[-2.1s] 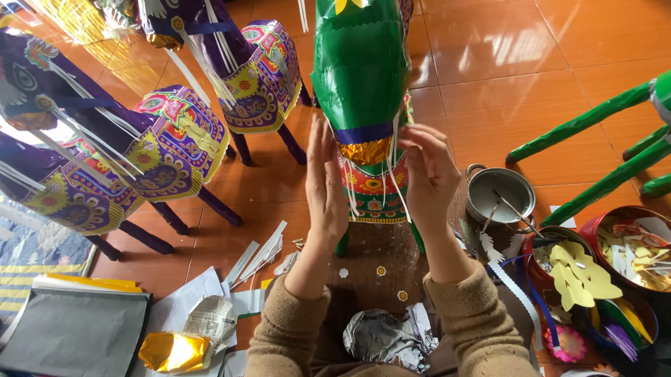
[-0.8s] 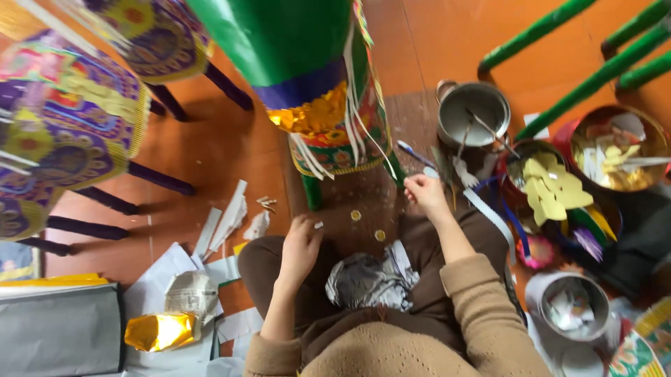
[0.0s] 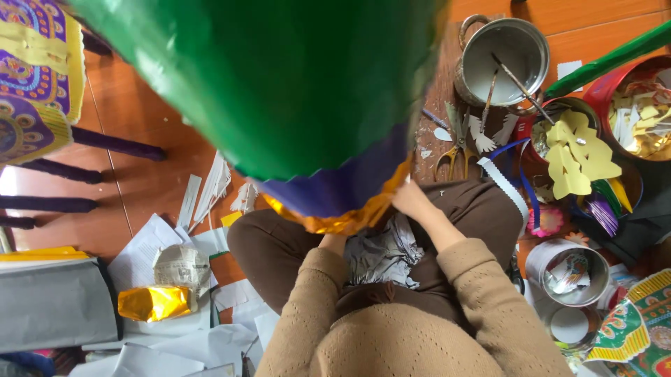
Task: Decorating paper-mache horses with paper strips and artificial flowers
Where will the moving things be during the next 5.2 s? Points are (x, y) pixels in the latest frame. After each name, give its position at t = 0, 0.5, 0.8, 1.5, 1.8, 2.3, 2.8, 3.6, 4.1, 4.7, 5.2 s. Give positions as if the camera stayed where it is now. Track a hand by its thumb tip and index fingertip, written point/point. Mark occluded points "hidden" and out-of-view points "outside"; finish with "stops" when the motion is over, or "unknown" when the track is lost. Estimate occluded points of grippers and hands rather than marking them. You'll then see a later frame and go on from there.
small yellow paper flower: hidden hidden hidden hidden (352, 209) (353, 209) (365, 200) (356, 212) (339, 226) (119, 157) hidden
small yellow paper flower: hidden hidden hidden hidden hidden hidden (444, 126) (368, 240) (352, 244) (437, 169) hidden
left hand: (352, 204)/(351, 203) (354, 192)/(352, 194) (354, 201)/(351, 200) (352, 205)/(352, 206) (349, 209)/(351, 206) (349, 208)/(351, 207) (366, 197)/(364, 194) (354, 214)/(356, 198) (345, 225)/(344, 214) (156, 169)/(85, 152) (195, 235)/(115, 246)
right hand: (387, 195)/(383, 193) (489, 119)/(495, 120) (462, 133)/(468, 129) (472, 98)/(467, 95) (472, 69)/(468, 73) (474, 86)/(462, 83) (447, 126)/(442, 120) (380, 226)/(367, 227) (371, 236)/(355, 238) (429, 135)/(442, 144) (441, 150)/(455, 145)

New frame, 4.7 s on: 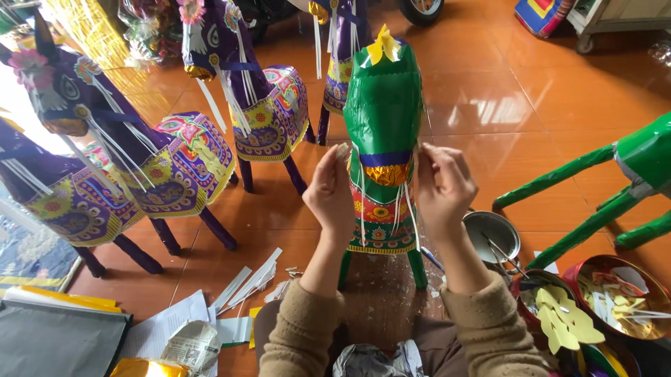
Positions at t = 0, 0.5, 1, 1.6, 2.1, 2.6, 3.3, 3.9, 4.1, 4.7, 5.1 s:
small yellow paper flower: (420, 147) hidden hidden hidden (403, 150) (403, 150) hidden hidden hidden hidden hidden
paper eye cutout: (450, 281) (450, 281) (450, 281) (450, 281) (450, 281) (450, 281) (450, 281) (436, 278) (417, 310) (420, 338) (411, 334)
left hand: (342, 160)/(336, 146) (356, 168)/(354, 149) (341, 170)/(342, 146) (350, 194)/(331, 167) (370, 211)/(353, 183) (367, 289)/(365, 277) (433, 352)/(442, 339) (414, 335)/(421, 330) (415, 324)/(428, 307) (417, 337)/(419, 334) (408, 333)/(410, 332)
right hand: (421, 154)/(422, 148) (423, 152)/(423, 143) (408, 151)/(405, 142) (403, 182)/(421, 159) (390, 194)/(392, 191) (438, 279)/(439, 274) (456, 289)/(454, 287) (440, 288)/(440, 284) (420, 315)/(419, 318) outside outside

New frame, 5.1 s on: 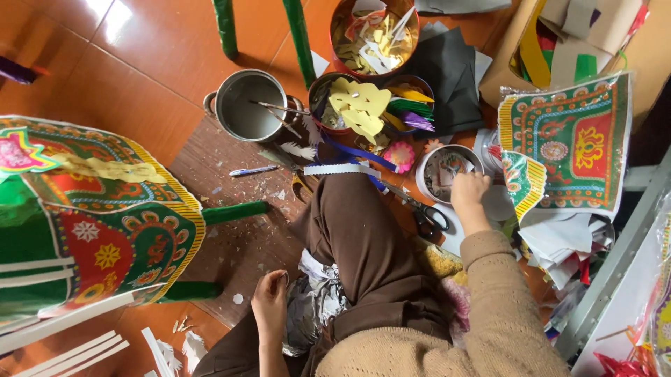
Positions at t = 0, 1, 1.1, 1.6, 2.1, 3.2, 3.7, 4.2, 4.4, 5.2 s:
paper eye cutout: (286, 276) (178, 348) (146, 365) outside outside outside outside stops
paper eye cutout: hidden hidden hidden (269, 127) outside outside outside stops
white feathered paper cutout: (298, 151) (298, 151) (298, 151) (298, 151) (298, 151) (298, 151) (298, 151) (298, 151) (298, 151) (254, 225)
left hand: (283, 278)/(284, 275) (174, 351)/(172, 345) (136, 369)/(131, 361) outside outside outside outside (196, 339)/(193, 318) (240, 308)/(240, 287) (243, 291)/(238, 271)
right hand: (459, 185)/(459, 186) (434, 163)/(431, 159) (429, 147)/(425, 140) (267, 141)/(257, 131) outside outside outside (382, 146)/(382, 142) (320, 148)/(317, 146) (263, 234)/(250, 208)

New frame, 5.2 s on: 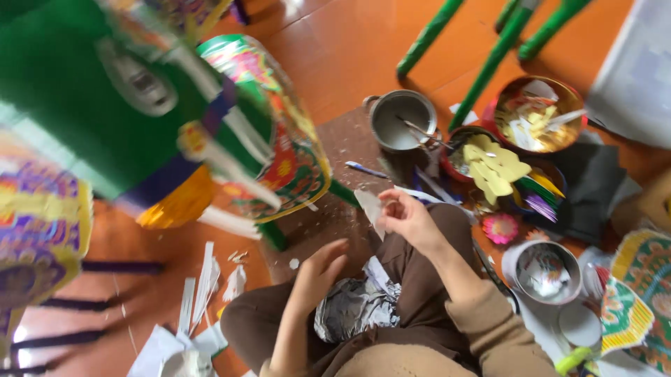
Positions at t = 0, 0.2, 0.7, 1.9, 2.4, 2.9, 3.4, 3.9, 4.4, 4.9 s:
white feathered paper cutout: (371, 212) (342, 229) (322, 247) (234, 252) (267, 291) (275, 274) (264, 283) (246, 295) (248, 289) (191, 246)
wooden glue swab stick: (418, 137) (418, 137) (418, 137) (418, 137) (416, 130) (390, 151) (331, 61) (229, 48) (272, 53) (228, 184)
left hand: (343, 257)/(346, 239) (345, 241)/(342, 231) (324, 249)/(315, 259) (238, 276)/(224, 278) (261, 283)/(258, 290) (272, 268)/(271, 272) (257, 275)/(262, 274) (234, 288)/(242, 288) (237, 283)/(238, 272) (156, 249)/(148, 236)
right hand: (378, 222)/(380, 196) (346, 249)/(351, 217) (400, 186)/(413, 159) (263, 272)/(238, 226) (422, 149)/(416, 144) (400, 177)/(400, 170) (383, 119)/(366, 107) (320, 34)/(288, 28) (341, 47)/(319, 38) (218, 256)/(196, 190)

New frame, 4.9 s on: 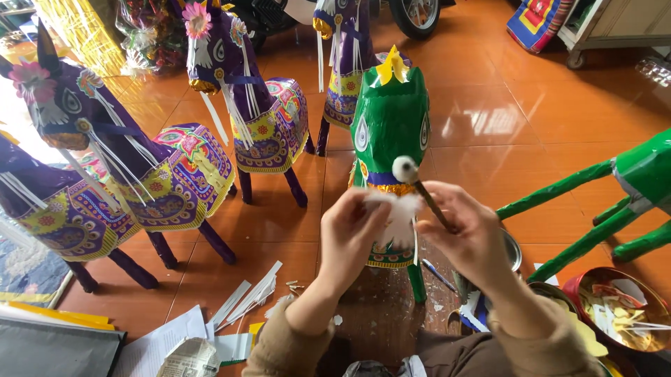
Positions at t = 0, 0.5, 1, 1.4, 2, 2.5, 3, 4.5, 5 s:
white feathered paper cutout: (396, 218) (396, 141) (393, 127) stops
wooden glue swab stick: (428, 199) (467, 83) (402, 79) (400, 78) (400, 204) (467, 157) (405, 151) (501, 258) (492, 255)
blue and white pen: (439, 276) (439, 276) (439, 276) (439, 276) (439, 276) (439, 276) (439, 276) (439, 276) (430, 263)
left hand: (388, 207)/(386, 199) (381, 152)/(386, 128) (376, 134)/(383, 106) (371, 136)/(381, 103) (362, 192)/(382, 160) (380, 156)/(380, 112) (362, 187)/(370, 150) (348, 168)/(365, 157) (363, 206)/(348, 171)
right hand: (415, 228)/(423, 190) (408, 143)/(412, 140) (407, 128)/(407, 119) (417, 129)/(415, 121) (423, 186)/(404, 163) (446, 158)/(431, 142) (463, 189)/(452, 175) (515, 288)/(509, 283) (433, 264)/(432, 265)

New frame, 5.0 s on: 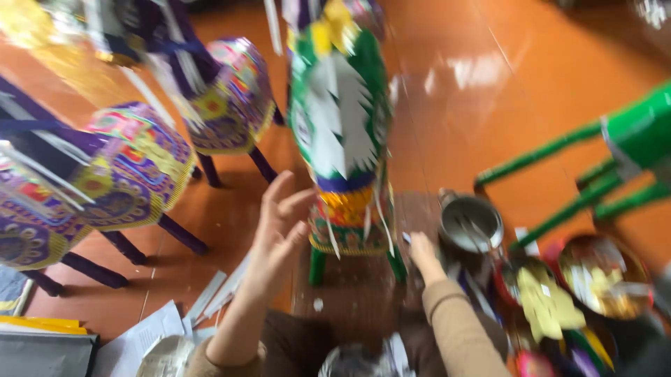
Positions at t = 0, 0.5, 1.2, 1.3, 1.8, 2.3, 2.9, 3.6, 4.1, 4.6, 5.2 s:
blue and white pen: (408, 239) (420, 238) outside outside outside outside outside (244, 20) (463, 170) (426, 259) (436, 279)
left hand: (303, 226)/(290, 174) (334, 195)/(309, 143) (327, 189)/(300, 140) (326, 188)/(298, 140) (326, 189)/(308, 140) (328, 200)/(305, 144) (330, 198)/(294, 144) (321, 202)/(293, 146) (332, 240)/(305, 193) (325, 309)/(328, 302) (379, 313)/(380, 311)
right hand: (412, 240)/(411, 240) (418, 241)/(423, 237) outside outside outside outside outside (265, 41)/(289, 47) (450, 173)/(461, 158) (405, 280)/(408, 279) (603, 373)/(599, 376)

